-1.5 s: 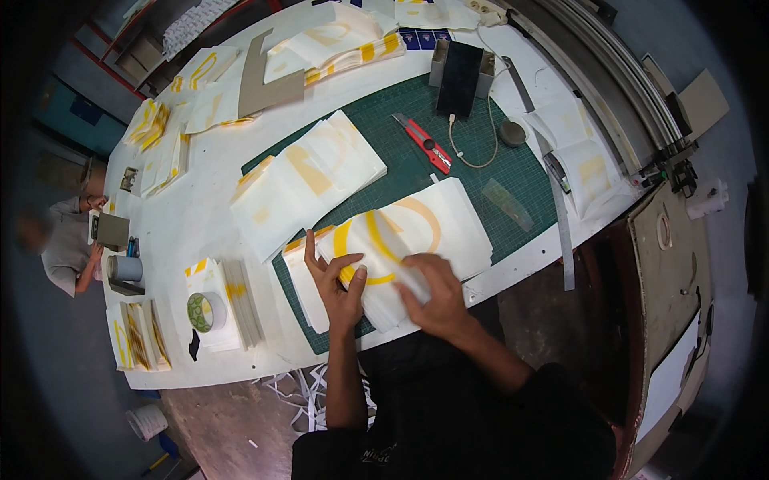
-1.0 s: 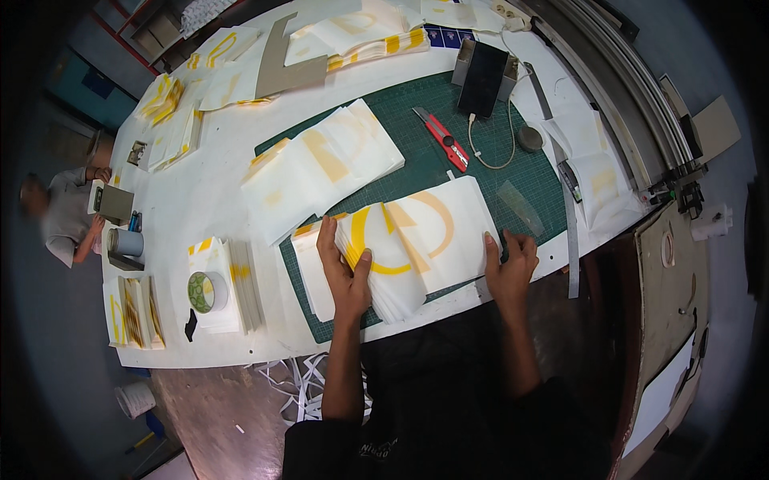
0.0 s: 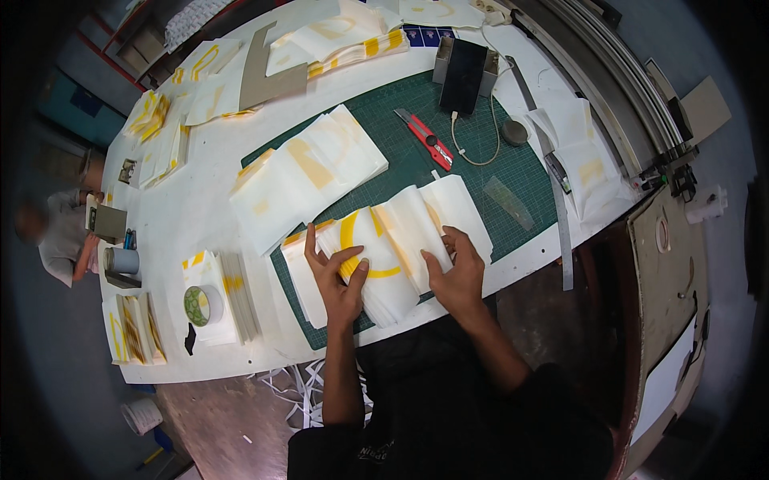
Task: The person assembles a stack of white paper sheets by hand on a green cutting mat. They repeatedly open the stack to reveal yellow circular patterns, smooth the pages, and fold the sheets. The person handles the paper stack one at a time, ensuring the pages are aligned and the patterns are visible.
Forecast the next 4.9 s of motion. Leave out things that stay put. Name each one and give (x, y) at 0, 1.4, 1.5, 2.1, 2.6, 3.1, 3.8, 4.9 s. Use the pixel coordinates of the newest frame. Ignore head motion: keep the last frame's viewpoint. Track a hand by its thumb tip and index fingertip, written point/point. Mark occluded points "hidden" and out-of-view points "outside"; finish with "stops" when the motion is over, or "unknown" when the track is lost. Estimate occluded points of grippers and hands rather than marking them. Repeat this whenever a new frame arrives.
right hand: (427, 255)/(440, 234) (477, 248)/(489, 243) (476, 250)/(486, 245) (439, 260)/(456, 237) (431, 263)/(442, 247) (444, 260)/(460, 246) (472, 244)/(492, 236) (442, 276)/(457, 258)

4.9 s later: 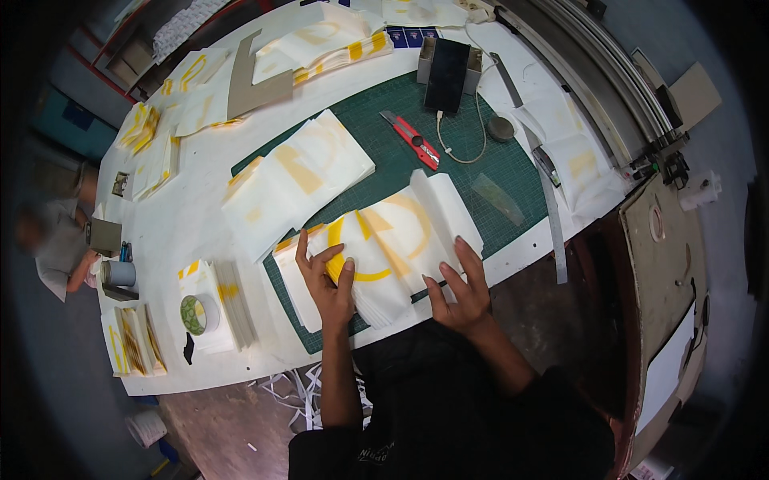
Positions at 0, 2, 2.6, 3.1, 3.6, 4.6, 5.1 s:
left hand: (351, 261)/(343, 248) (349, 260)/(328, 236) (350, 261)/(336, 239) (350, 261)/(335, 239) (350, 261)/(334, 238) (352, 264)/(349, 256) (344, 265)/(330, 239)
right hand: (434, 275)/(448, 256) (466, 241)/(470, 238) (411, 264)/(434, 230) (468, 237)/(477, 228) (470, 240)/(478, 232) (392, 281)/(397, 259) (447, 248)/(462, 233)

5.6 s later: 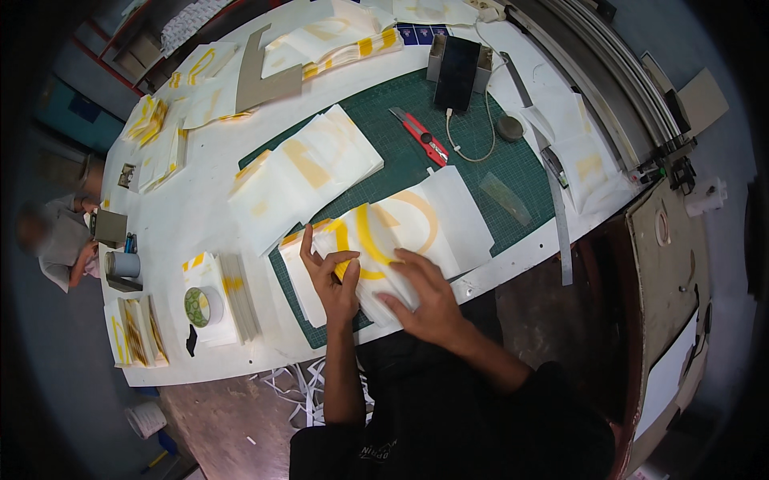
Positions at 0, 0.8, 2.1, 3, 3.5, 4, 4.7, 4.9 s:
left hand: (357, 262)/(354, 256) (350, 256)/(344, 262) (355, 256)/(347, 246) (354, 259)/(348, 256) (333, 257)/(330, 264) stops
right hand: (387, 292)/(398, 264) (457, 245)/(484, 227) (463, 238)/(473, 232) (389, 287)/(390, 277) (471, 232)/(491, 222) (467, 237)/(485, 228) (468, 237)/(485, 230) (471, 237)/(481, 238)

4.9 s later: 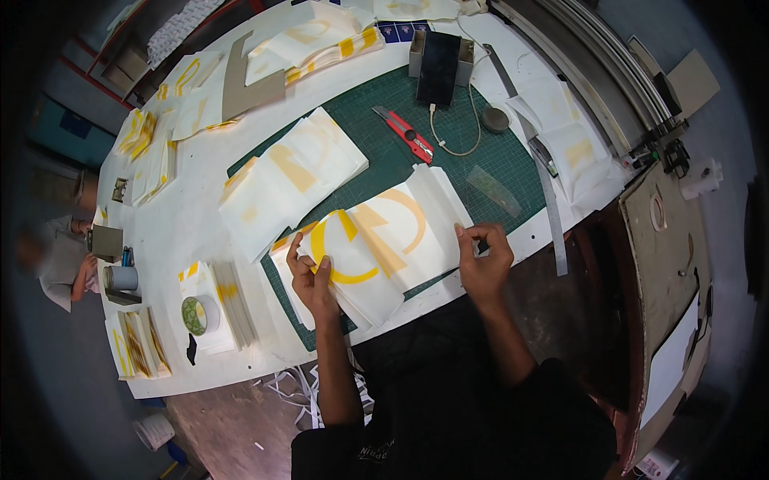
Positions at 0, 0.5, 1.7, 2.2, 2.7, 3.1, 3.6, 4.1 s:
left hand: (324, 260)/(320, 268) (327, 259)/(322, 269) (330, 257)/(325, 269) (331, 258)/(323, 260) (334, 260)/(328, 251) (334, 257)/(309, 237) (330, 258)/(314, 235) (331, 258)/(315, 236)
right hand: (459, 232)/(470, 233) (467, 230)/(472, 231) (463, 235)/(467, 224) (423, 249)/(437, 228) (391, 272)/(395, 248) (451, 230)/(469, 218) (461, 229)/(473, 225) (449, 241)/(452, 221)

